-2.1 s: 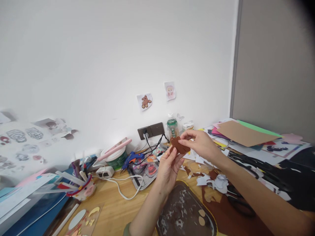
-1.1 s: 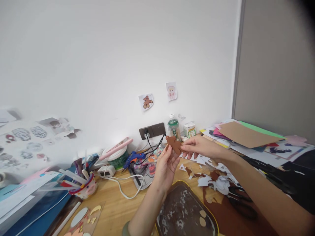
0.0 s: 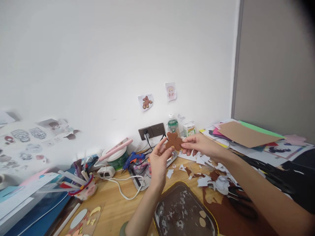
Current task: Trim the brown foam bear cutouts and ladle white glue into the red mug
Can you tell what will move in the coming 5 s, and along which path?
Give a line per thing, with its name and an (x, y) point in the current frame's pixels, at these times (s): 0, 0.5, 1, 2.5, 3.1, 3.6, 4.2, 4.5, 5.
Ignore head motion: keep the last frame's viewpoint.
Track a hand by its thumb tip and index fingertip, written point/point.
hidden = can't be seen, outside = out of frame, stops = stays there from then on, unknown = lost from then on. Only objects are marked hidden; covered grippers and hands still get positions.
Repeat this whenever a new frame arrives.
brown foam bear cutout: (174, 142) (174, 142) (175, 143) (176, 147) (175, 152) (173, 151) (174, 153) (175, 153) (176, 155)
small tan foam oval: (202, 222) (202, 222) (202, 222) (202, 222) hidden hidden (181, 159) stops
left hand: (172, 147)/(167, 138) (172, 148)/(169, 143) (170, 147)/(168, 142) (174, 150)/(173, 149) (174, 153)/(173, 152) (173, 152)/(171, 153) (175, 153)/(171, 153) stops
right hand: (181, 145)/(182, 151) (180, 146)/(182, 151) (183, 151)/(177, 147) (182, 157)/(184, 158) (203, 224)/(198, 216) (192, 198)/(193, 200) (186, 160)/(183, 161) (186, 161)/(187, 162) (189, 157)/(191, 156)

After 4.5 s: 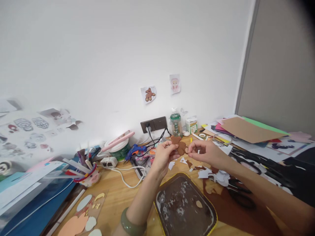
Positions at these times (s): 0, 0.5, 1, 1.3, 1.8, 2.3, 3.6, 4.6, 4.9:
left hand: (180, 145)/(176, 146) (180, 146)/(176, 147) (181, 147)/(178, 147) (184, 147)/(182, 146) (183, 147)/(179, 144) (182, 146)/(179, 143) (184, 148)/(180, 144) (181, 150)/(178, 147) (181, 150)/(178, 148)
right hand: (190, 153)/(190, 155) (193, 149)/(195, 149) (193, 152)/(194, 153) (190, 152)/(191, 151) (190, 151)/(190, 152) (193, 147)/(194, 148) (193, 149)/(191, 150) (200, 210)/(196, 206) (200, 205)/(198, 209)

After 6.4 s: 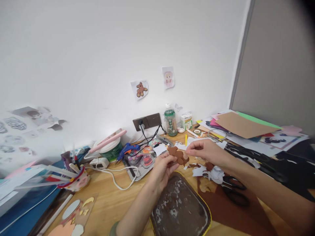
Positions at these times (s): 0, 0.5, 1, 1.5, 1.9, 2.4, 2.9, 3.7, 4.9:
brown foam bear cutout: (177, 155) (173, 157) (174, 158) (174, 160) (175, 161) (176, 162) (178, 160) (176, 161) (180, 163)
small tan foam oval: hidden hidden (182, 161) (183, 162) (183, 163) (186, 163) (189, 162) hidden hidden
small tan foam oval: (186, 155) (178, 164) (177, 166) (177, 166) (178, 167) (180, 168) (183, 166) (184, 168) hidden
small tan foam oval: hidden hidden hidden hidden hidden (197, 171) (189, 154) (175, 164) (175, 167)
left hand: (178, 159)/(177, 155) (176, 162)/(175, 160) (175, 163)/(174, 161) (174, 163)/(172, 162) (174, 163)/(172, 161) (170, 155)/(175, 156) (173, 160)/(177, 157) (174, 161)/(178, 160) (174, 161)/(179, 160)
right hand: (186, 154)/(188, 157) (180, 161)/(180, 166) (182, 155)/(182, 159) (205, 179)/(203, 182) (206, 190)/(204, 194) (198, 171)/(199, 175) (188, 154)/(190, 158) (178, 161)/(179, 166) (177, 166)/(179, 167)

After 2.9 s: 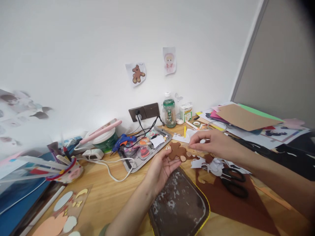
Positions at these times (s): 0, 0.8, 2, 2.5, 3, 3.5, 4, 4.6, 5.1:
small tan foam oval: (189, 153) hidden hidden (192, 156) (189, 157) (187, 155) (180, 151) (182, 151) (184, 154)
small tan foam oval: (183, 158) (185, 160) hidden (185, 160) (183, 161) (181, 160) (175, 156) (177, 156) (178, 159)
small tan foam oval: (190, 146) (174, 156) (174, 158) (174, 158) (173, 159) (169, 157) (166, 155) (167, 155) (169, 157)
left hand: (172, 151)/(176, 148) (173, 152)/(178, 151) (173, 152)/(179, 151) (173, 151)/(179, 151) (176, 152)/(179, 150) (178, 155)/(175, 154) (169, 150)/(168, 148) (164, 145)/(171, 146) (167, 147)/(174, 148)
right hand: (190, 146)/(191, 149) (178, 152)/(179, 158) (177, 157)/(178, 159) (185, 144)/(184, 147) (193, 154)/(191, 154) (192, 155)/(190, 155) (206, 181)/(205, 185) (202, 163)/(202, 169) (195, 150)/(195, 154)

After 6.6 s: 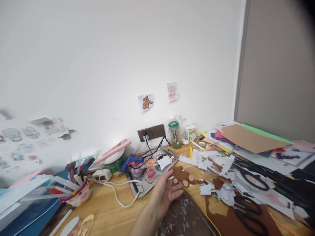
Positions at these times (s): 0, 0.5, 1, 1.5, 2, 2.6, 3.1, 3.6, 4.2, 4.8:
brown foam bear cutout: (182, 176) (183, 176) (183, 176) (183, 176) (183, 176) (185, 178) (186, 178) (187, 179) stops
small tan foam oval: (191, 178) (192, 178) (192, 178) (192, 178) (193, 179) (196, 182) (197, 183) stops
small tan foam oval: (186, 183) (186, 184) (186, 184) (187, 184) (188, 184) (190, 187) (191, 188) stops
small tan foam oval: (175, 181) (176, 181) (176, 181) (176, 181) (177, 181) (179, 183) (179, 184) stops

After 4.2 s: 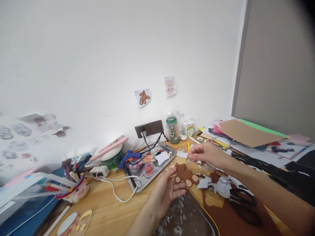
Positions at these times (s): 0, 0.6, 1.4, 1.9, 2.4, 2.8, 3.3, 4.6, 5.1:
small tan foam oval: (195, 178) (195, 178) (194, 177) (193, 177) stops
left hand: (177, 167)/(184, 169) (183, 175)/(182, 172) (180, 173)/(180, 170) (178, 170)/(182, 169) (176, 168)/(183, 169) (175, 169)/(179, 169) (173, 166)/(181, 168) (172, 164)/(183, 168) (171, 164)/(182, 167)
right hand: (187, 156)/(189, 159) (185, 164)/(185, 166) (195, 159)/(193, 161) (197, 161)/(196, 163) (195, 163)/(193, 165) (194, 165)/(194, 166) (193, 160)/(193, 161) (191, 161)/(191, 162) (192, 160)/(190, 163)

